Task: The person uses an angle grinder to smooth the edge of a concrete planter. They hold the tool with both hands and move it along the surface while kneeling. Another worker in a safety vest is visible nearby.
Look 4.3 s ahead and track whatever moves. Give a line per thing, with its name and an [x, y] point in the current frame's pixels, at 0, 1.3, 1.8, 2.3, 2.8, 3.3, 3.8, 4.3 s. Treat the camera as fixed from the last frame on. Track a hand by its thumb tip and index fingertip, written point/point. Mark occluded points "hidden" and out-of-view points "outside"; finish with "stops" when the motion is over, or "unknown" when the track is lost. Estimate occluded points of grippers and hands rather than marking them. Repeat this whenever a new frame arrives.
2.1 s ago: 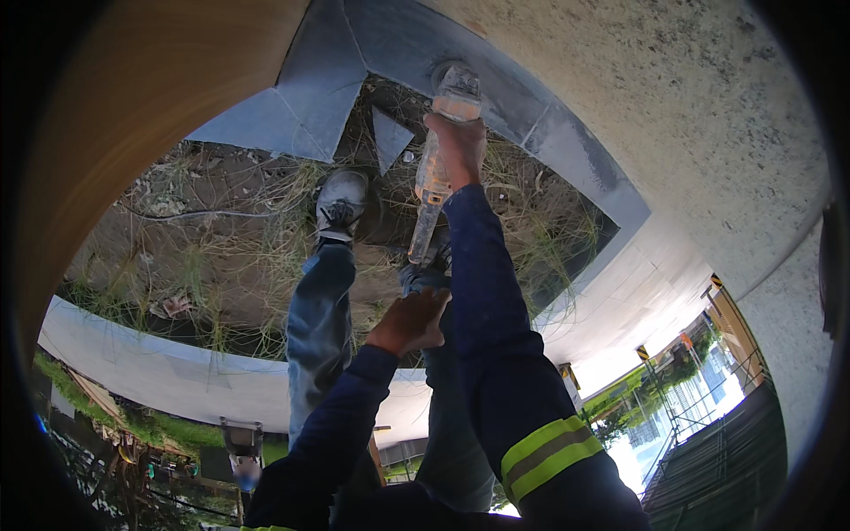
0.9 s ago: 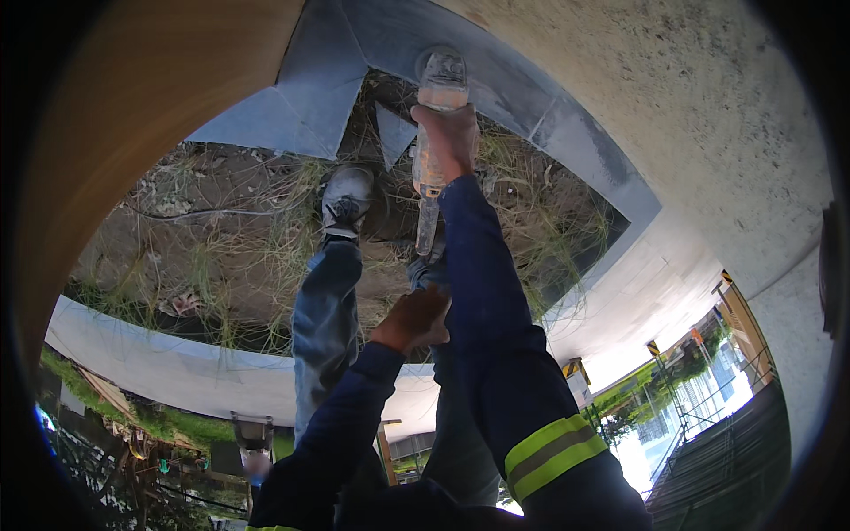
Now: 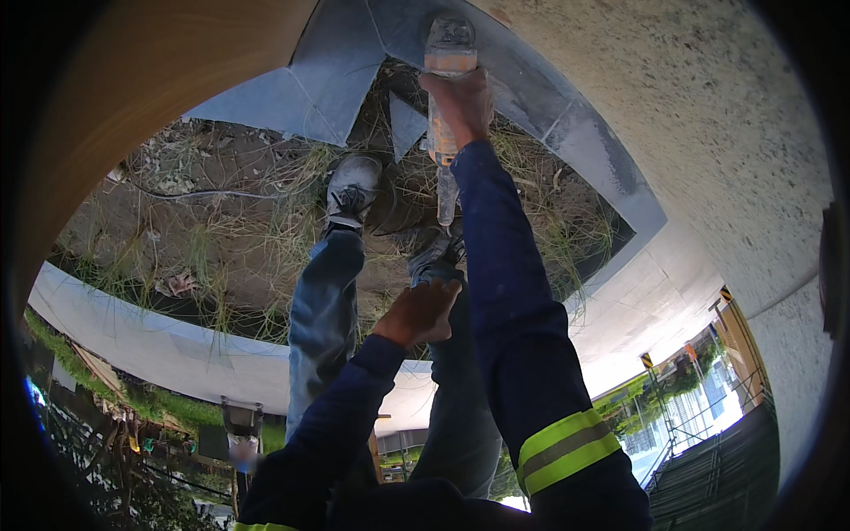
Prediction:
dusty orange angle grinder: [450, 90] [493, 158] [441, 127] [497, 154] [508, 149] [484, 134] [510, 145] [503, 136]
left hand: [439, 321]/[450, 291] [450, 343]/[450, 311] [382, 348]/[382, 326] [399, 392]/[397, 373] [358, 460]/[331, 461] [343, 473]/[333, 488] [433, 404]/[399, 400] [428, 240]/[420, 214]
right hand: [426, 81]/[464, 75] [483, 135]/[498, 133] [429, 112]/[458, 118] [491, 133]/[506, 137] [499, 134]/[519, 136] [470, 123]/[494, 123] [506, 132]/[523, 135] [498, 127]/[512, 132]

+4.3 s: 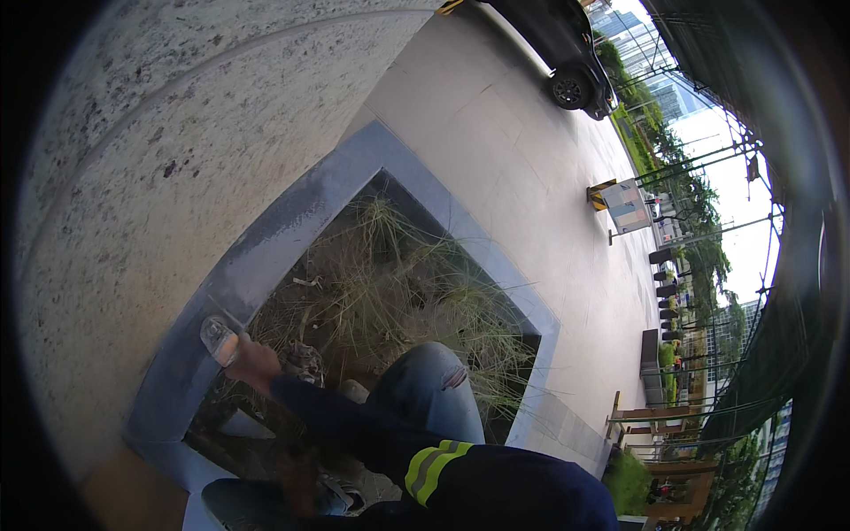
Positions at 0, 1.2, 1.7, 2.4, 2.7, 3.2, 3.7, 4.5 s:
dusty orange angle grinder: [242, 358] [262, 322] [272, 339] [276, 343] [267, 350] [296, 338] [278, 339] [274, 336]
left hand: [316, 450]/[300, 444] [281, 341]/[276, 334] [304, 366]/[301, 359] [310, 370]/[305, 358] [304, 369]/[300, 361] [324, 367]/[314, 356] [310, 365]/[301, 356] [303, 362]/[297, 353]
right hand: [231, 367]/[241, 346] [244, 330]/[263, 313] [256, 355]/[276, 329] [263, 358]/[282, 332] [257, 364]/[276, 335] [276, 353]/[299, 331] [265, 355]/[285, 331] [260, 353]/[282, 327]

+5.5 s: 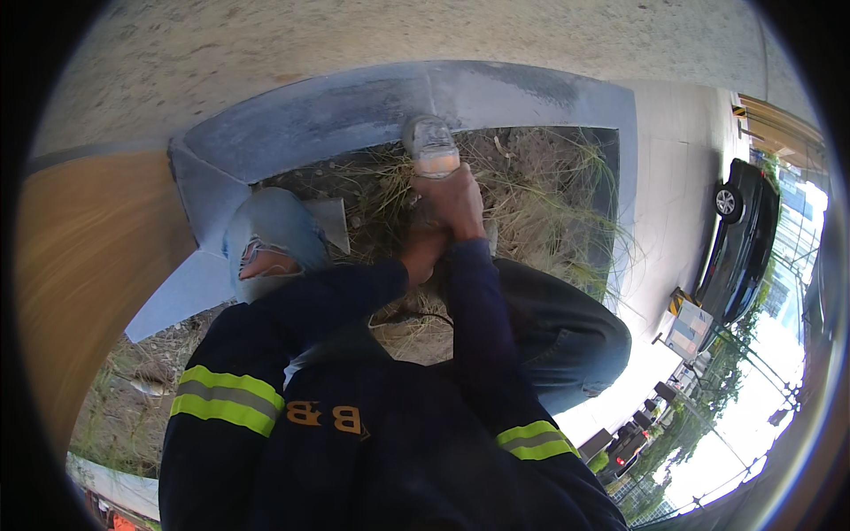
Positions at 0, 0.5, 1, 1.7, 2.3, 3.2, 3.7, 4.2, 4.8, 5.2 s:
dusty orange angle grinder: [438, 177] [461, 171] [439, 160] [444, 148] [448, 161] [390, 172] [400, 173] [419, 170] [378, 168] [348, 165]
left hand: [453, 230]/[454, 225] [465, 208]/[465, 209] [458, 205]/[457, 199] [461, 193]/[461, 200] [461, 199]/[459, 200] [423, 218]/[426, 211] [425, 219]/[430, 219] [437, 214]/[444, 213] [411, 210]/[417, 204] [398, 204]/[396, 195]
right hand: [420, 180]/[450, 175] [435, 171]/[466, 168] [421, 164]/[454, 156] [423, 156]/[455, 149] [424, 164]/[457, 158] [369, 185]/[407, 164] [377, 186]/[416, 165] [397, 181]/[434, 168] [358, 183]/[396, 157] [329, 186]/[364, 153]

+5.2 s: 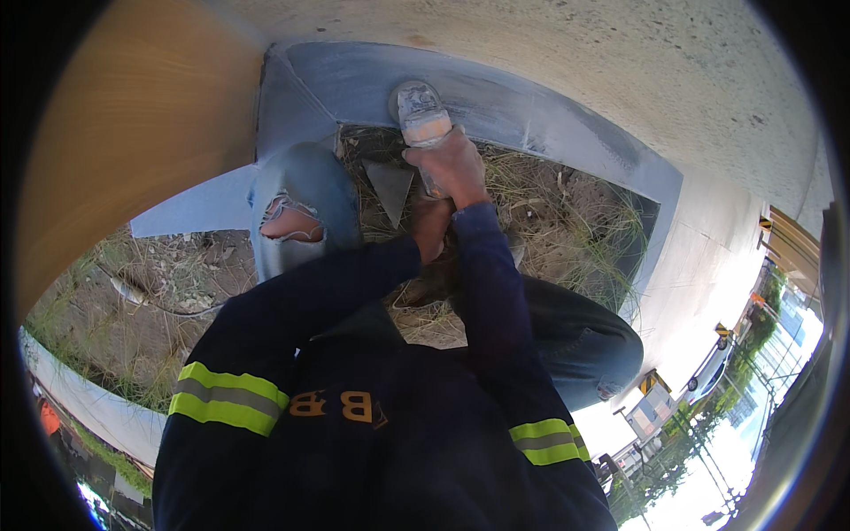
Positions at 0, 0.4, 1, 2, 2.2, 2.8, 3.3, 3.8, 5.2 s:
dusty orange angle grinder: [430, 143] [440, 143] [448, 142] [438, 142] [456, 125] [443, 123] [455, 115] [436, 110] [433, 130]
left hand: [464, 196]/[463, 188] [468, 194]/[470, 188] [473, 196]/[468, 177] [467, 192]/[461, 174] [477, 183]/[473, 165] [466, 173]/[467, 165] [469, 166]/[470, 160] [460, 157]/[462, 152] [459, 195]/[465, 187]
right hand: [410, 155]/[448, 139] [421, 155]/[454, 139] [422, 151]/[459, 137] [418, 153]/[452, 138] [425, 133]/[460, 121] [418, 133]/[454, 120] [425, 124]/[457, 114] [422, 119]/[443, 112] [413, 144]/[448, 128]

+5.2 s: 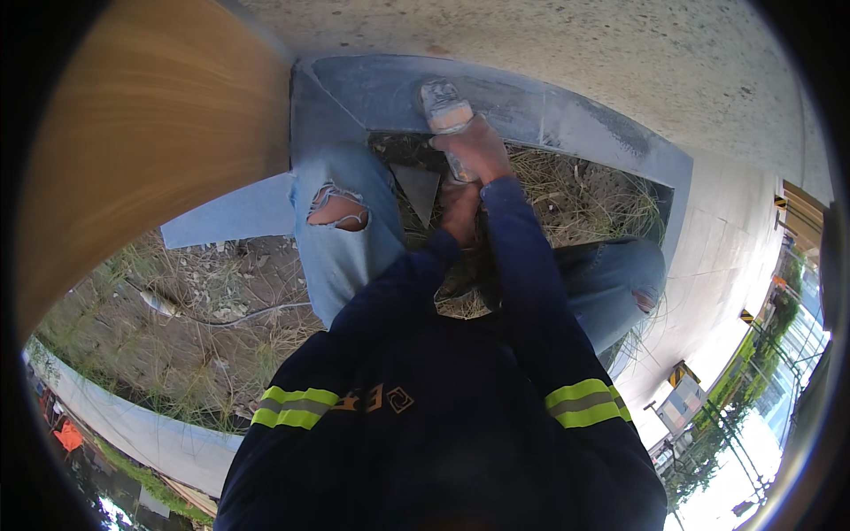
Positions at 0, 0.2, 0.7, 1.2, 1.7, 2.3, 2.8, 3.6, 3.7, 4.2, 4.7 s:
dusty orange angle grinder: [454, 130] [451, 143] [464, 143] [453, 138] [421, 118] [423, 109] [417, 106] [415, 89] [391, 90] [385, 89] [502, 114]
left hand: [483, 189]/[488, 181] [481, 190]/[480, 177] [487, 191]/[486, 178] [485, 193]/[483, 180] [470, 177]/[468, 165] [465, 158]/[470, 155] [461, 146]/[460, 145] [452, 125]/[450, 135] [441, 125]/[441, 135] [423, 125]/[430, 135] [508, 156]/[504, 153]
right hand: [437, 144]/[467, 128] [433, 152]/[464, 135] [440, 153]/[473, 138] [437, 153]/[466, 135] [409, 138]/[439, 116] [417, 122]/[432, 107] [408, 118]/[420, 105] [395, 105]/[414, 91] [383, 107]/[403, 91] [367, 108]/[386, 91] [476, 108]/[487, 109]

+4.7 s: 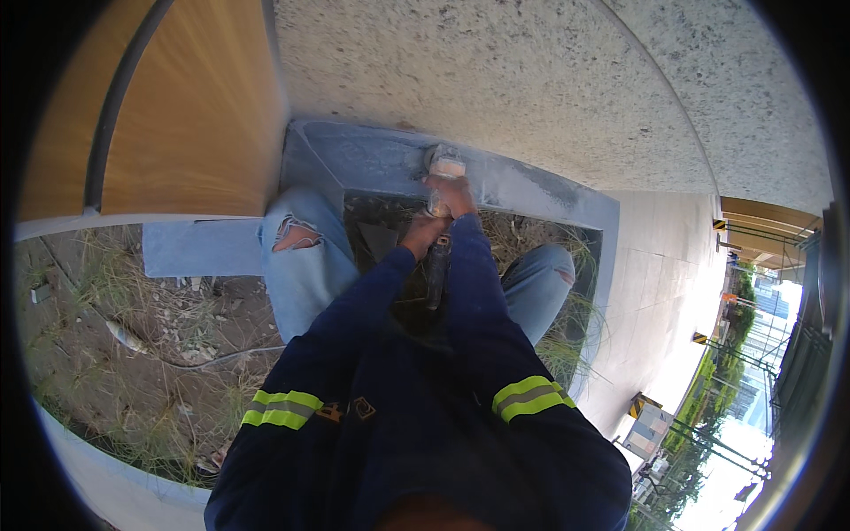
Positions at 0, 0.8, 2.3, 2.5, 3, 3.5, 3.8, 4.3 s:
dusty orange angle grinder: [444, 182] [431, 184] [417, 179] [403, 185] [413, 189] [421, 181] [425, 187] [425, 180]
left hand: [449, 217]/[446, 215] [442, 229]/[437, 221] [435, 225]/[432, 218] [429, 230]/[426, 223] [434, 234]/[432, 230] stops
right hand: [423, 178]/[431, 178] [421, 189]/[425, 186] [404, 186]/[415, 180] [395, 195]/[408, 187] [404, 198]/[414, 191] [409, 190]/[419, 184] stops

